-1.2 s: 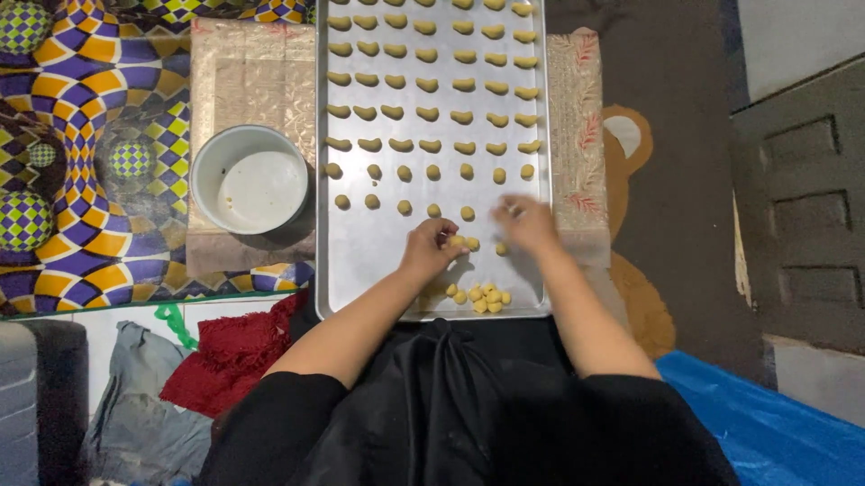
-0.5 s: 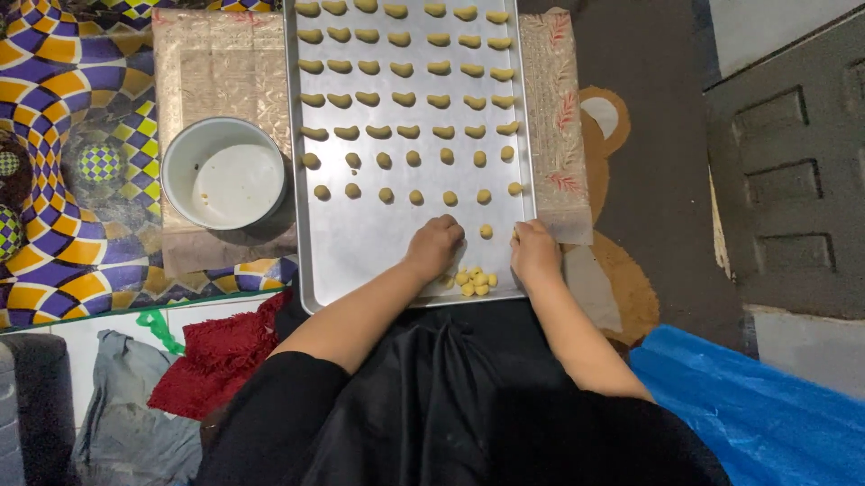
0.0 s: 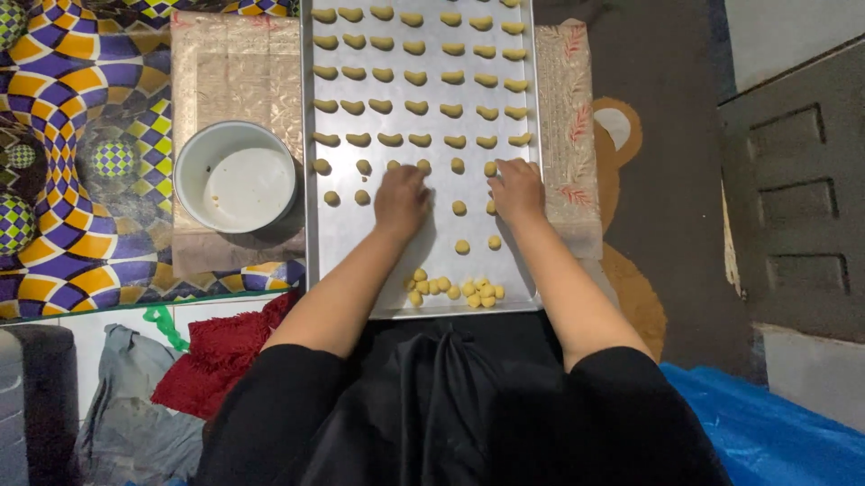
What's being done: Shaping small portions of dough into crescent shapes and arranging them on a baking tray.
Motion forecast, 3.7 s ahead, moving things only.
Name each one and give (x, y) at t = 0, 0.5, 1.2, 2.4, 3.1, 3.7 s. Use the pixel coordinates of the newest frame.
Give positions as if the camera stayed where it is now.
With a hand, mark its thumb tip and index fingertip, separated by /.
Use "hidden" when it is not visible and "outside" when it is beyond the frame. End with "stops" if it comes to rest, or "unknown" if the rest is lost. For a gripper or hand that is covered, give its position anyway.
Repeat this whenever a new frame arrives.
left hand: (426, 194)/(426, 175) (423, 176)/(422, 171) (406, 183)/(398, 168) (357, 173)/(365, 167) (365, 205)/(362, 185) (368, 209)/(368, 202)
right hand: (491, 178)/(495, 163) (483, 184)/(485, 168) (471, 179)/(477, 158) (515, 178)/(514, 161) (500, 211)/(503, 192) (478, 237)/(479, 224)

